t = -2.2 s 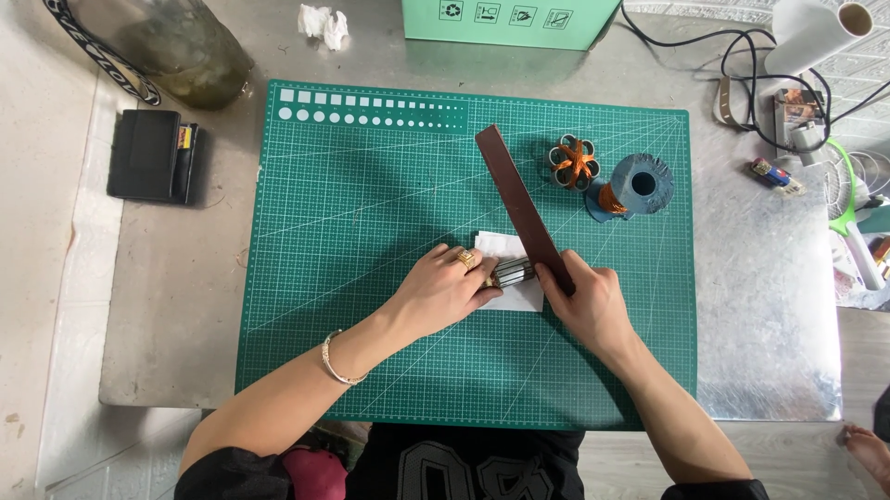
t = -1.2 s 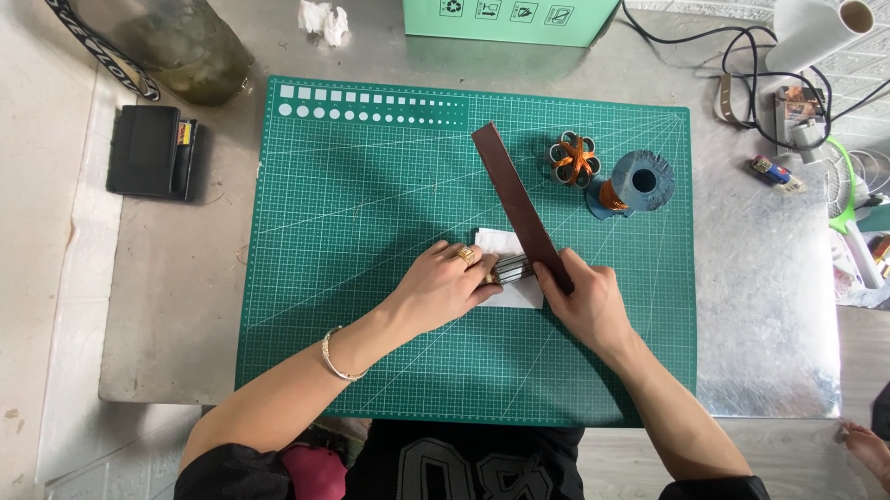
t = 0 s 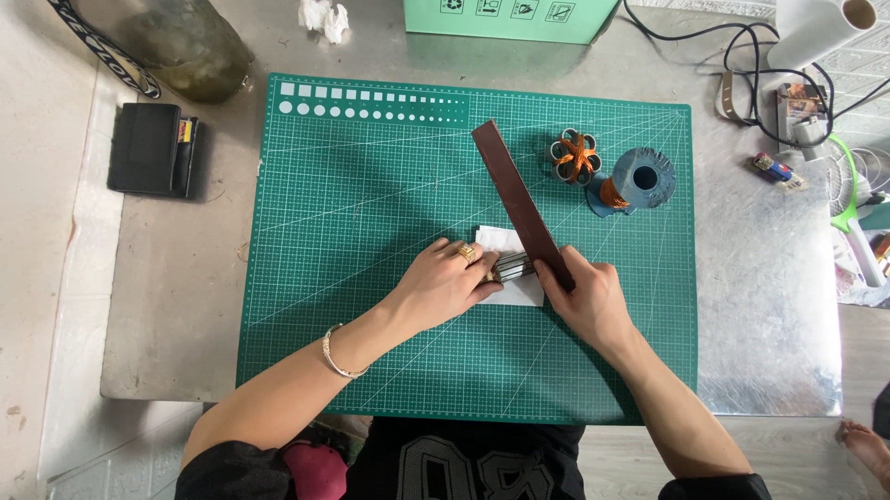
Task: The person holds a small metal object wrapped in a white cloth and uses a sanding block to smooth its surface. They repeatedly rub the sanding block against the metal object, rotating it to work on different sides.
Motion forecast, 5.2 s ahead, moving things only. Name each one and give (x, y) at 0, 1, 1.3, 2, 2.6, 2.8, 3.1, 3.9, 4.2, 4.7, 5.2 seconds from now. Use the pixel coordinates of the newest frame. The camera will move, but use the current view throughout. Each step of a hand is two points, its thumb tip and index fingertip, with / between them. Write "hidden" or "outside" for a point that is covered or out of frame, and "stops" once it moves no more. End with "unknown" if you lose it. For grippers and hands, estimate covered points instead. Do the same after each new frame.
right hand: (540, 267)/(560, 283) (540, 267)/(557, 283) (537, 269)/(555, 284) (543, 262)/(560, 283) (527, 272)/(540, 286) (532, 270)/(543, 283) (526, 272)/(541, 285) (536, 265)/(553, 280) (529, 267)/(546, 283) stops

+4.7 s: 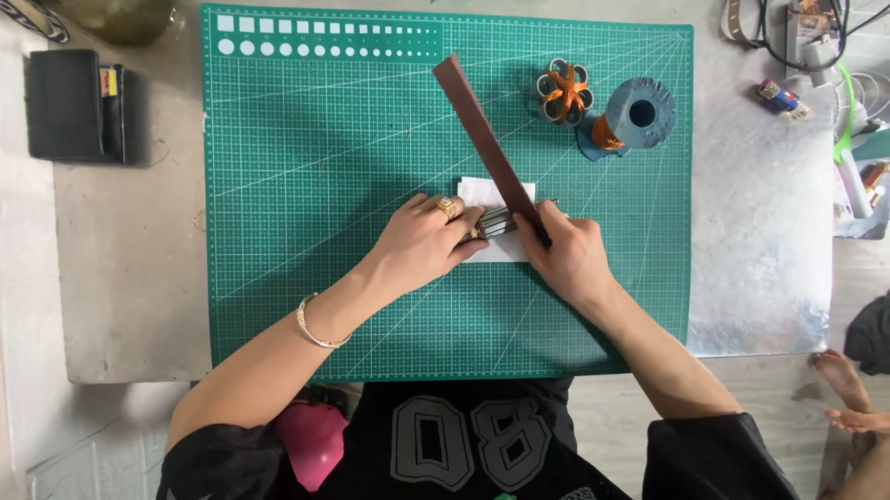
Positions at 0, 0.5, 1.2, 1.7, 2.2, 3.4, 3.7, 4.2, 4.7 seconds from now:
brown folded sandpaper strip: (489, 150) (495, 150) (497, 146) (487, 145) (468, 153) (492, 153) (489, 152) (520, 128) (542, 138)
right hand: (525, 219)/(538, 235) (522, 218)/(535, 232) (528, 215)/(542, 230) (520, 213)/(535, 225) (517, 216)/(530, 230) (524, 212)/(542, 232) (516, 212)/(537, 230) (540, 200)/(555, 221) (550, 195)/(563, 219)

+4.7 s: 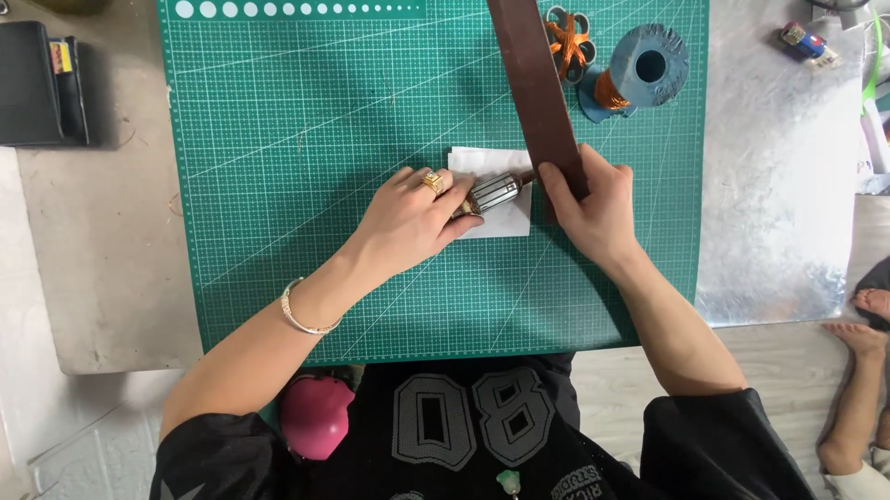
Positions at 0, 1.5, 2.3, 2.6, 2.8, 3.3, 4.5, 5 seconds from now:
brown folded sandpaper strip: (540, 97) (637, 108) (648, 115) (645, 119) (640, 118) (570, 131) (476, 152) (475, 164)
small metal motor rotor: (494, 192) (494, 178) (495, 183) (493, 210) (483, 192) (484, 192) (470, 192) (486, 192)
left hand: (480, 215)/(469, 184) (467, 178)/(471, 174) (456, 169)/(468, 162) (462, 192)/(469, 199) (452, 180)/(454, 180) (453, 199)/(458, 176) (457, 209)/(448, 188) (453, 199)/(445, 192)
right hand: (549, 162)/(563, 187) (607, 154)/(626, 136) (620, 153)/(639, 132) (616, 157)/(637, 136) (613, 155)/(636, 140) (569, 167)/(591, 166) (487, 201)/(472, 158) (482, 213)/(466, 179)

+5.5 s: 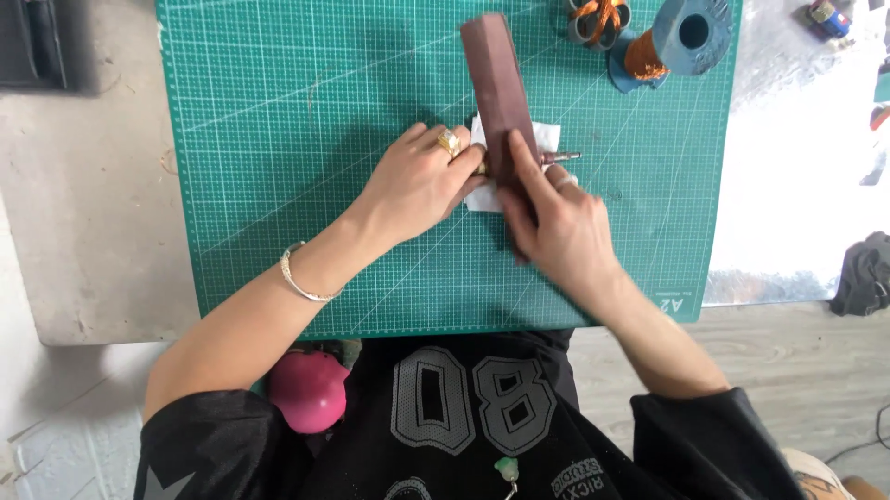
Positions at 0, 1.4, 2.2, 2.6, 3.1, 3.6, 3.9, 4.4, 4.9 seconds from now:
brown folded sandpaper strip: (506, 128) (508, 149) (507, 120) (503, 123) (509, 120) (513, 120) (522, 150) (589, 112) (611, 137)
small metal motor rotor: (509, 164) (525, 157) (532, 151) (528, 155) (534, 155) (541, 152) (513, 162) stops
right hand: (506, 193)/(510, 140) (504, 250)/(494, 181) (493, 215)/(494, 139) (492, 233)/(492, 156) (498, 220)/(496, 145) (503, 217)/(501, 141) (516, 253)/(509, 177) (581, 208)/(605, 121) (601, 196)/(630, 149)

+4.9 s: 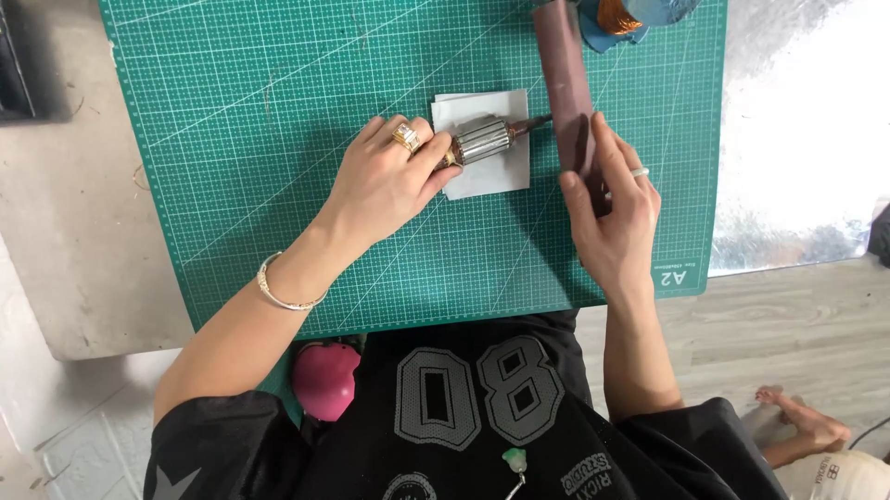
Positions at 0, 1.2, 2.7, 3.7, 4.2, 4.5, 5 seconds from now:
brown folded sandpaper strip: (573, 106) (562, 153) (557, 137) (644, 141) (657, 150) stops
small metal motor rotor: (481, 142) (452, 146) (454, 143) (479, 143) (487, 144) (495, 145) (491, 150)
left hand: (456, 164)/(440, 141) (448, 159)/(441, 131) (449, 161)/(443, 137) (451, 165)/(451, 125) (450, 159)/(455, 127) (455, 152)/(465, 126) (441, 154)/(461, 140)
right hand: (568, 172)/(597, 117) (545, 149)/(484, 144) (520, 150)/(488, 140) (621, 128)/(594, 87) (535, 143)/(529, 122) (527, 159)/(522, 129) (531, 158)/(530, 142)

